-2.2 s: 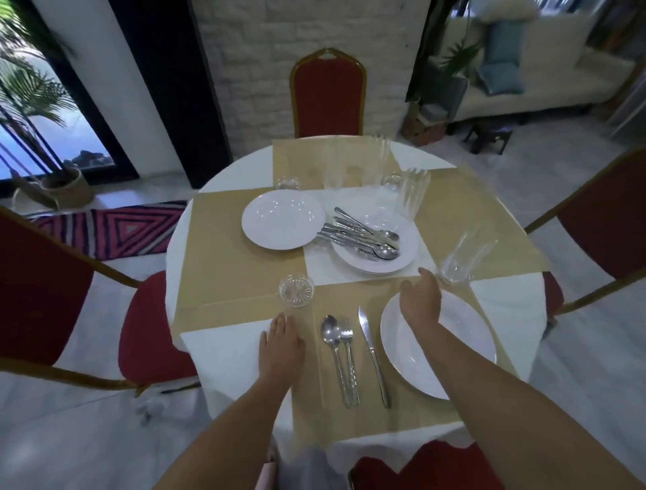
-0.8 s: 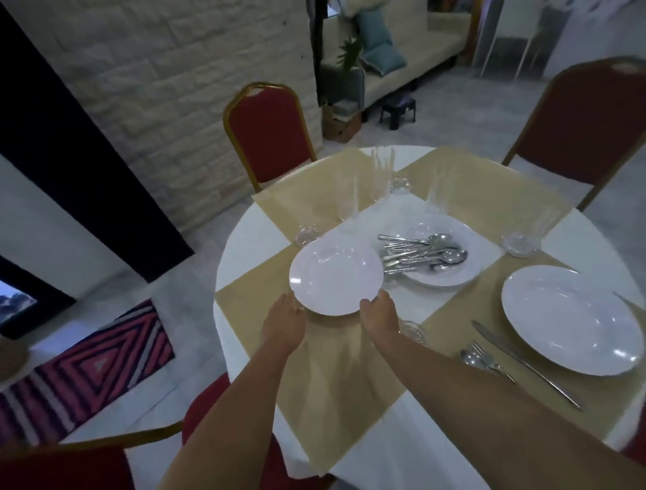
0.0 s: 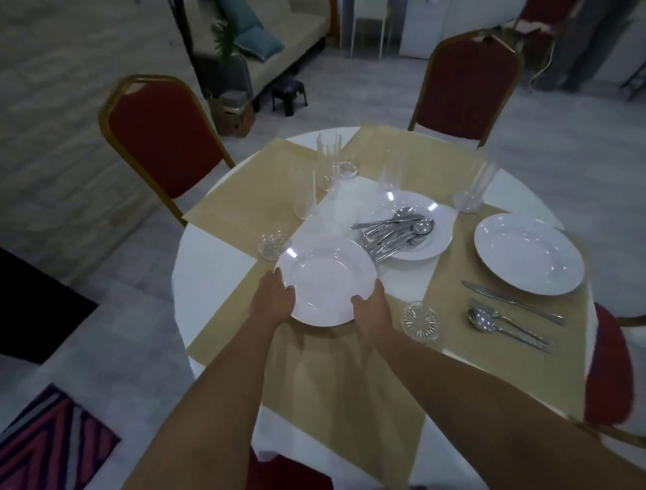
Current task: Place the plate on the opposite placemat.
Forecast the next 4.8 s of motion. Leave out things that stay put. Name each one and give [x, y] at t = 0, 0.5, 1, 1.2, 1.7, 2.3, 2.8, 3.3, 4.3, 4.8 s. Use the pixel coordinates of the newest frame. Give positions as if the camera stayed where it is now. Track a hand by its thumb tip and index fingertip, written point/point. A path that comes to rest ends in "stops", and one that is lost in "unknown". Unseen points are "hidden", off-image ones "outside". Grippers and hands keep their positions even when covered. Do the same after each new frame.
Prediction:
white plate: [326, 280] [327, 280] [327, 295] [329, 313] [336, 329] [343, 341] [347, 345] [348, 342] [349, 343] [358, 351]
left hand: [289, 284]/[280, 269] [289, 271]/[286, 256] [287, 287]/[280, 272] [288, 304]/[280, 286] [290, 318]/[288, 301] [297, 327]/[290, 309] [305, 331]/[293, 311] [307, 328]/[294, 310] [297, 327]/[289, 305] [314, 294]/[308, 275]
right hand: [356, 297]/[377, 280] [358, 294]/[379, 281] [361, 308]/[380, 291] [366, 330]/[385, 311] [382, 346]/[390, 326] [386, 359]/[394, 326] [391, 364]/[398, 334] [393, 362]/[401, 333] [407, 357]/[408, 337] [436, 307]/[431, 295]

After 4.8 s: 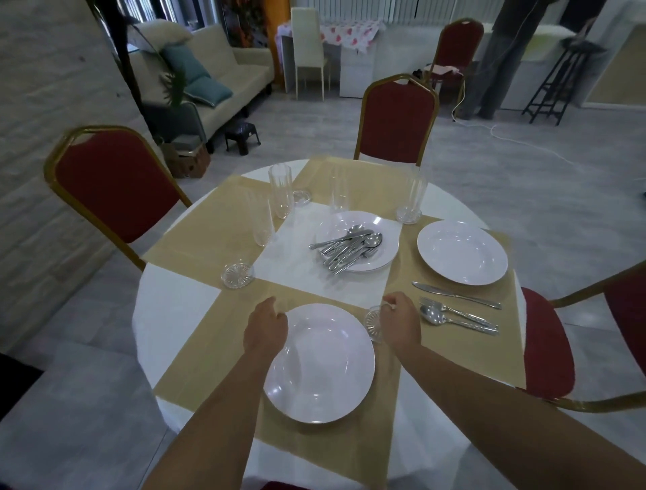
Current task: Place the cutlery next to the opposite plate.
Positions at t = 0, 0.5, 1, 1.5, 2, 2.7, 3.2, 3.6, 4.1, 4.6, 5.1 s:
metal spoon: hidden hidden hidden hidden [357, 252] [354, 252] [346, 250] [345, 251] [315, 268] [311, 250] [306, 253]
metal fork: hidden hidden hidden hidden hidden [360, 258] [358, 258] [354, 259] [318, 268] [311, 260] [308, 264]
left hand: [278, 313]/[271, 296] [320, 261]/[320, 255] [356, 249]/[354, 252] [346, 248]/[345, 250] [349, 247]/[353, 253] [345, 265]/[344, 264] [343, 262]/[345, 264] [339, 261]/[339, 263] [317, 270]/[313, 275] [313, 259]/[313, 264] [309, 264]/[309, 268]
right hand: [388, 307]/[384, 298] [384, 260]/[377, 263] [370, 254]/[372, 255] [374, 252]/[373, 253] [378, 248]/[376, 252] [363, 234]/[360, 238] [351, 239]/[343, 240] [354, 236]/[348, 238] [348, 230]/[349, 235] [338, 240]/[353, 240] [350, 242]/[364, 229]

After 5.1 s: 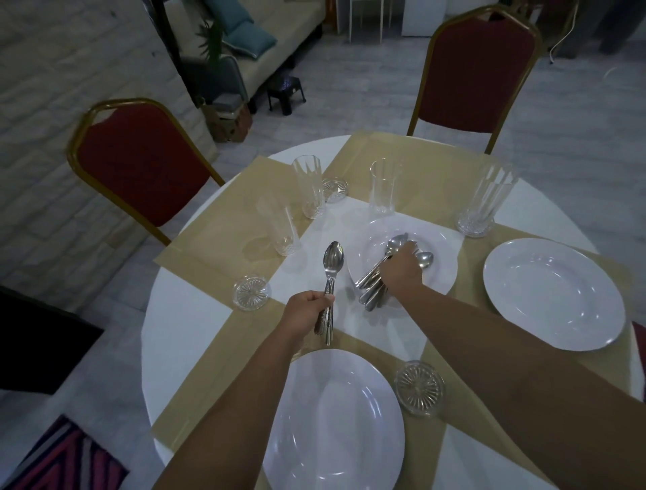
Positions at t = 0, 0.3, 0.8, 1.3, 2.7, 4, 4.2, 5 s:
metal spoon: [329, 283] [331, 287] [329, 298] [296, 338] [199, 463] [218, 380] [220, 380] [223, 374]
metal fork: [330, 298] [332, 302] [334, 309] [304, 346] [196, 477] [217, 392] [218, 392] [226, 386]
table knife: [392, 271] [394, 271] [386, 291] [368, 332] [266, 444] [243, 402] [243, 407] [253, 396]
left hand: [332, 297]/[332, 303] [333, 302]/[334, 307] [335, 313]/[336, 315] [303, 354]/[306, 355] [198, 479]/[197, 473] [218, 395]/[219, 395] stops
right hand: [391, 263]/[411, 244] [396, 269]/[390, 268] [384, 296]/[378, 295] [363, 335]/[362, 334] [264, 443]/[258, 446] [238, 418]/[259, 376] [238, 419]/[256, 379] [235, 433]/[253, 408]

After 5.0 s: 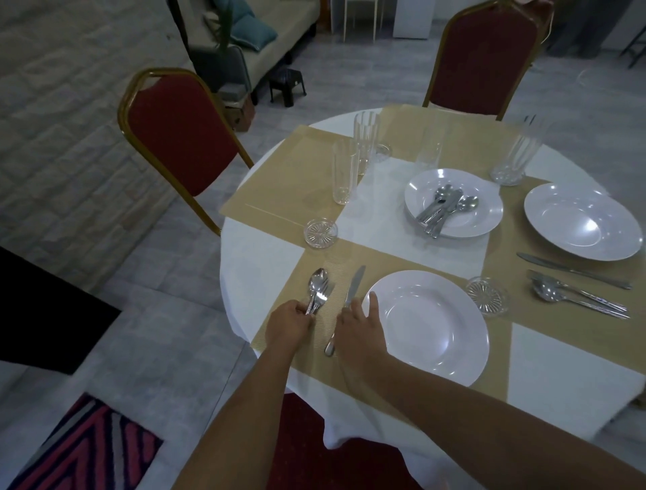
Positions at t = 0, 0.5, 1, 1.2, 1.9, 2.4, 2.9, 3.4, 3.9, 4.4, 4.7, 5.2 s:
metal fork: [318, 304] [317, 305] [316, 304] [317, 305] [311, 313] [329, 307] stops
left hand: [312, 314]/[309, 310] [313, 315]/[308, 309] [313, 315]/[308, 308] [313, 315]/[306, 308] [316, 312]/[315, 312] [318, 309]/[316, 307] [305, 306]/[310, 306] [302, 304]/[304, 296] [308, 307]/[311, 293] [313, 304]/[318, 287] stops
right hand: [336, 337]/[345, 321] [334, 343]/[346, 325] [339, 343]/[347, 325] [340, 344]/[347, 327] [338, 294]/[340, 309] [331, 285]/[337, 285] [329, 294]/[330, 289] [337, 290]/[341, 285] [340, 288]/[344, 284] [346, 295]/[344, 290] [339, 308]/[339, 305] [336, 302]/[334, 301]

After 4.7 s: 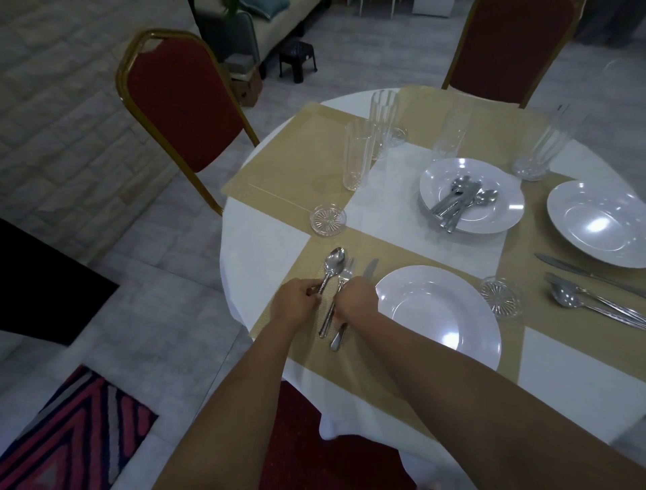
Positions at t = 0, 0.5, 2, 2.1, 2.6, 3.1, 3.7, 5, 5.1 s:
right hand: [345, 301]/[344, 298] [342, 294]/[340, 294] [336, 298]/[334, 289] [337, 296]/[335, 292] [338, 298]/[340, 292] [337, 297]/[337, 295] [336, 299]/[337, 298] [389, 290]/[381, 297] [397, 286]/[390, 290]

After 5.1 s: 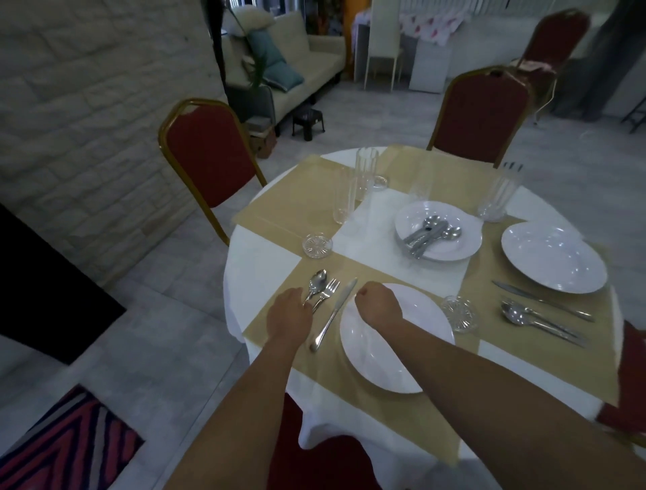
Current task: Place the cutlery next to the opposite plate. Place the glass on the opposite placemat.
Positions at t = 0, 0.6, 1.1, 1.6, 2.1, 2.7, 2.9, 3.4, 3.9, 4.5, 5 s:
tall clear glass: [344, 195] [344, 195] [345, 197] [344, 196] [365, 214] [459, 276] [477, 284] [475, 290] stops
left hand: [306, 301]/[301, 290] [290, 279]/[273, 269] [284, 272]/[264, 261] [285, 271]/[264, 262] [302, 303]/[284, 289] [384, 415]/[355, 394] [406, 413]/[376, 394] [419, 414]/[378, 395] [417, 413]/[378, 395] stops
right hand: [366, 295]/[361, 299] [348, 233]/[363, 223] [329, 213]/[355, 201] [333, 213]/[350, 205] [352, 234]/[370, 224] [438, 302]/[457, 291] [456, 307]/[475, 295] [457, 312]/[476, 296] [457, 316]/[477, 300] [457, 315]/[477, 299] [461, 322]/[475, 300]

